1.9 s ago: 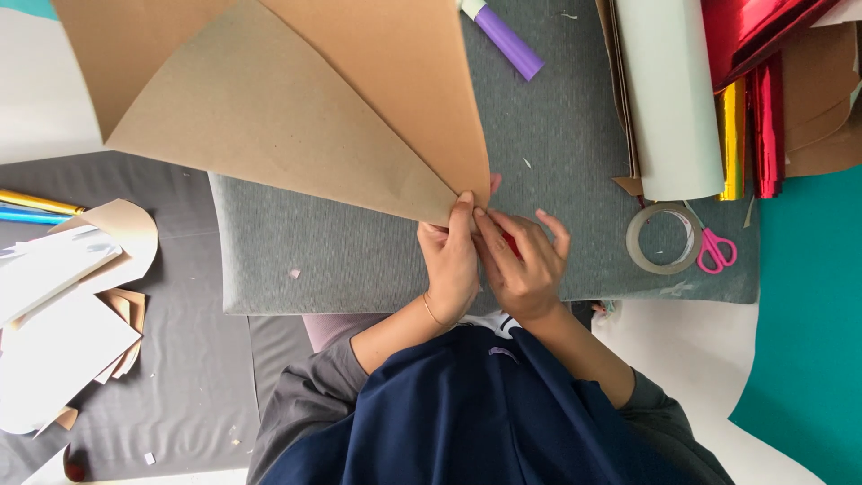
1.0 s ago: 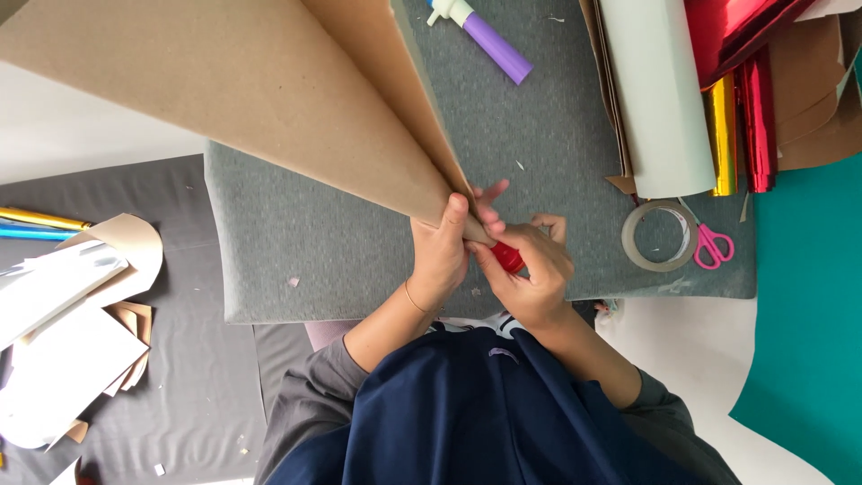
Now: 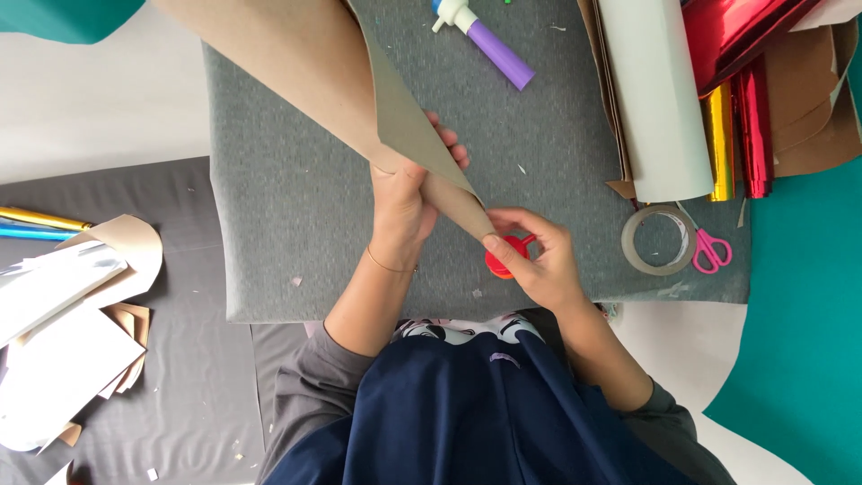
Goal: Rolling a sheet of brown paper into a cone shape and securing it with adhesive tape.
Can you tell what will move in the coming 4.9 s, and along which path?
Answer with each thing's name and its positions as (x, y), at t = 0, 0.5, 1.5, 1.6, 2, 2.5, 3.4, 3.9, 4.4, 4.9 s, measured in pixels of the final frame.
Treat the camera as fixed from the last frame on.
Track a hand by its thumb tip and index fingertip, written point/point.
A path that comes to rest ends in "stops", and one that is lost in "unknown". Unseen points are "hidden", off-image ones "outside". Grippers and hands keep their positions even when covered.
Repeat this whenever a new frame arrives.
brown paper sheet: (343, 88) (325, 89) (343, 78) (369, 77) (411, 77) (419, 89) (561, 139) (547, 150) (438, 72) (408, 53)
blue toy horn with red mouthpiece: (505, 256) (519, 249) (528, 230) (526, 234) (533, 232) (520, 244) (398, 274) (389, 276) (453, 253) (482, 232)
left hand: (420, 149)/(428, 118) (403, 131)/(405, 111) (428, 146)/(415, 129) (463, 157)/(440, 136) (490, 175)/(481, 165) (494, 185)/(487, 199) (461, 223)/(445, 218) (462, 237)/(452, 219) (451, 172)/(443, 156) (469, 151)/(454, 131)
right hand: (480, 242)/(482, 217) (480, 247)/(507, 204) (483, 210)/(498, 191) (491, 204)/(502, 188) (490, 205)/(506, 191) (482, 233)/(498, 219) (569, 109)/(626, 23) (578, 54)/outside (557, 163)/(588, 78) (467, 212)/(483, 165)

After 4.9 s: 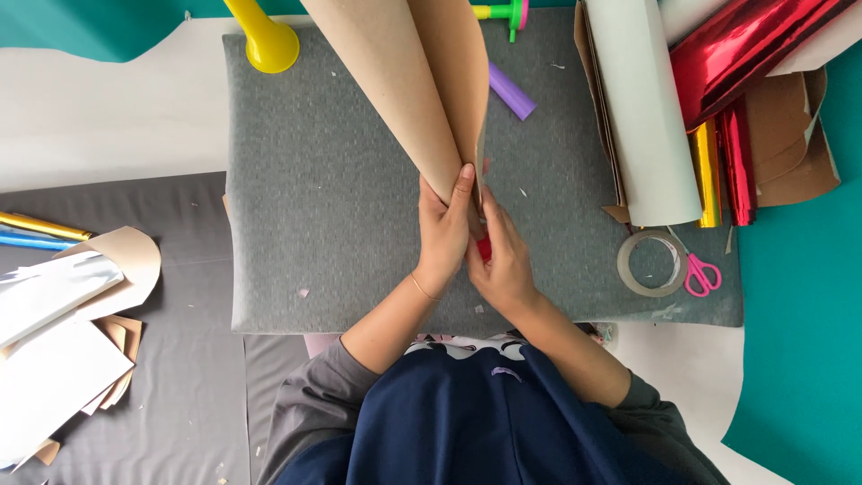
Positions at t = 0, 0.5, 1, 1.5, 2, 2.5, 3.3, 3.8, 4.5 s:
brown paper sheet: (418, 81) (373, 90) (364, 65) (409, 107) (379, 99) (364, 95) (350, 93) (347, 102) (324, 103)
blue toy horn with red mouthpiece: (483, 248) (494, 287) (493, 272) (496, 270) (499, 265) (493, 263) (510, 253) (489, 275) (488, 264)
left hand: (473, 171)/(458, 153) (471, 183)/(453, 162) (478, 156)/(454, 155) (481, 164)/(479, 181) (473, 156)/(463, 170) (471, 157)/(458, 177) (475, 160)/(458, 188) (359, 173)/(441, 132) (381, 134)/(405, 125)
right hand: (469, 229)/(485, 184) (485, 258)/(477, 223) (478, 240)/(478, 214) (521, 213)/(494, 217) (532, 225)/(507, 214) (504, 252)/(500, 240) (481, 243)/(492, 234) (481, 248)/(483, 243) (481, 249)/(470, 231)

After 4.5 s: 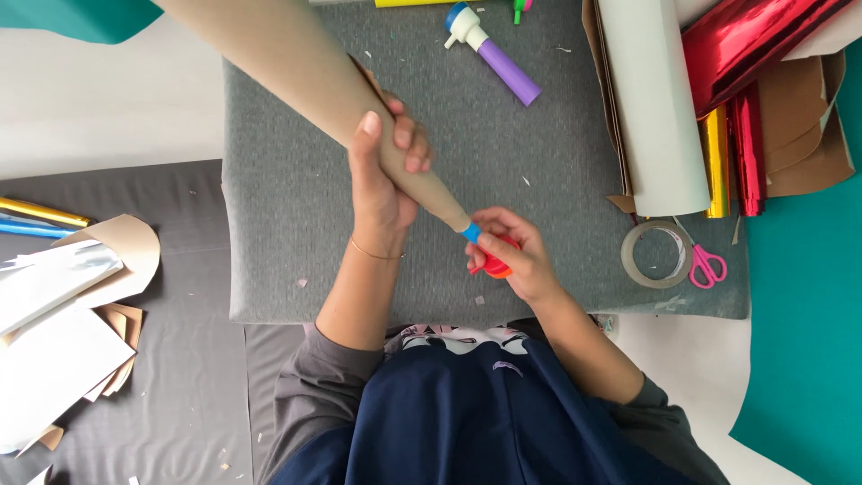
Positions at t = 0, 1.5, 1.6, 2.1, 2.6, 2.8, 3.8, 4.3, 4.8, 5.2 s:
brown paper sheet: (317, 88) (335, 182) (331, 179) (405, 137) (365, 158) (354, 165) (381, 148) (407, 161) (390, 123) (432, 150)
blue toy horn with red mouthpiece: (488, 253) (530, 261) (527, 267) (476, 212) (514, 243) (517, 245) (506, 232) (495, 236) (497, 199) (477, 212)
left hand: (376, 120)/(401, 111) (272, 208)/(305, 186) (270, 207)/(299, 184) (430, 213)/(392, 178) (478, 225)/(477, 214) (485, 220)/(489, 207) (335, 194)/(350, 184) (281, 171)/(341, 200) (385, 203)/(397, 205) (474, 240)/(456, 225)
right hand: (480, 239)/(469, 220) (518, 252)/(515, 233) (510, 269)/(506, 241) (506, 239)/(512, 225) (506, 245)/(509, 224) (507, 245)/(517, 234) (527, 242)/(531, 238) (549, 246)/(550, 244) (530, 234)/(540, 219) (492, 258)/(513, 231)

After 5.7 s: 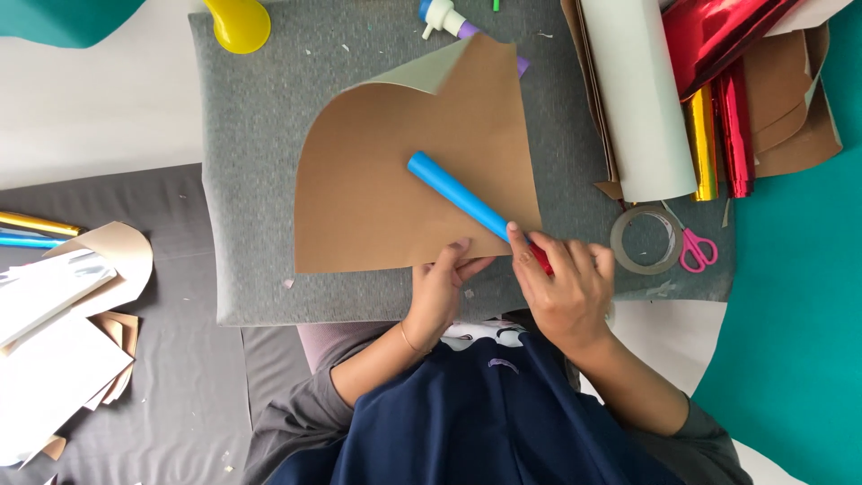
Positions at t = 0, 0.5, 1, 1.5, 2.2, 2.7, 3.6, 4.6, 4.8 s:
brown paper sheet: (411, 168) (411, 163) (391, 149) (397, 124) (408, 164) (406, 155) (376, 135) (361, 111) (346, 104)
blue toy horn with red mouthpiece: (474, 207) (478, 211) (473, 217) (473, 214) (466, 227) (468, 231) (458, 229) (502, 240) (499, 237)
left hand: (464, 237)/(460, 230) (486, 269)/(490, 242) (436, 266)/(434, 239) (346, 196)/(387, 159) (435, 253)/(453, 244) (294, 233)/(285, 230) (467, 290)/(467, 242) (447, 175)/(437, 170) (438, 173)/(429, 168)
right hand: (521, 243)/(511, 228) (526, 246)/(516, 235) (519, 242)/(510, 236) (522, 243)/(511, 233) (512, 252)/(500, 244) (510, 253)/(499, 244) (506, 258)/(501, 244) (504, 242)/(495, 248) (500, 237)/(492, 239)

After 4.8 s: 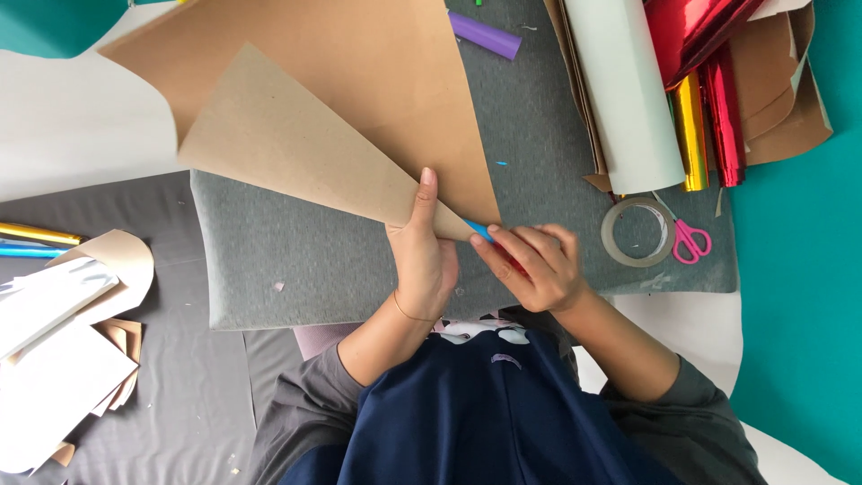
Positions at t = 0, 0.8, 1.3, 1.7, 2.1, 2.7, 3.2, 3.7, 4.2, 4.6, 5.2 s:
brown paper sheet: (330, 108) (313, 100) (299, 111) (353, 110) (373, 110) (383, 111) (402, 128) (368, 147) (352, 121) (292, 123) (257, 128)
blue toy horn with red mouthpiece: (485, 234) (500, 237) (494, 242) (490, 244) (491, 251) (502, 274) (516, 281) (527, 268) (540, 253) hidden hidden
left hand: (423, 173)/(415, 169) (401, 182)/(397, 166) (373, 238)/(371, 164) (408, 172)/(387, 168) (416, 177)/(400, 176) (419, 173)/(414, 179) (443, 180)/(437, 186) (431, 189)/(430, 179) (410, 175)/(417, 156) (433, 184)/(388, 145) (387, 170)/(366, 152)
right hand: (487, 234)/(478, 236) (467, 229)/(449, 206) (453, 255)/(444, 226) (464, 234)/(449, 211) (454, 257)/(474, 194) (456, 220)/(467, 192) (474, 160)/(475, 141) (436, 241)/(419, 181) (475, 222)/(438, 190) (448, 230)/(431, 197) (462, 233)/(447, 216)

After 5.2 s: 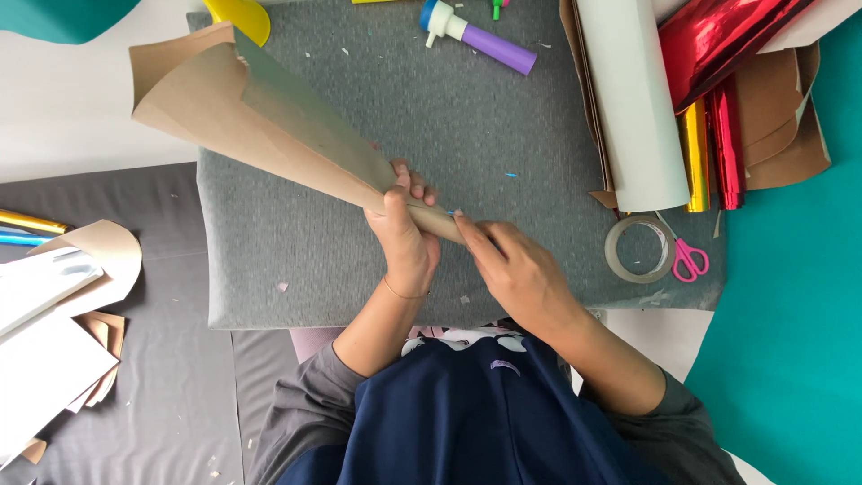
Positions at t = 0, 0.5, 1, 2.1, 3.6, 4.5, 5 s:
brown paper sheet: (276, 121) (271, 120) (273, 97) (431, 77) (248, 81) (290, 78) (223, 82)
blue toy horn with red mouthpiece: hidden hidden hidden (466, 284) hidden (482, 259) (474, 240)
left hand: (405, 173)/(383, 153) (411, 183)/(389, 161) (446, 203)/(430, 189) (476, 192)/(474, 207) (414, 170)/(427, 168) (428, 163)/(437, 191) (438, 167)/(447, 196)
right hand: (474, 239)/(461, 221) (464, 246)/(473, 230) (457, 250)/(464, 235) (488, 199)/(491, 160) (452, 231)/(457, 207) (490, 241)/(474, 214) (461, 241)/(469, 212)

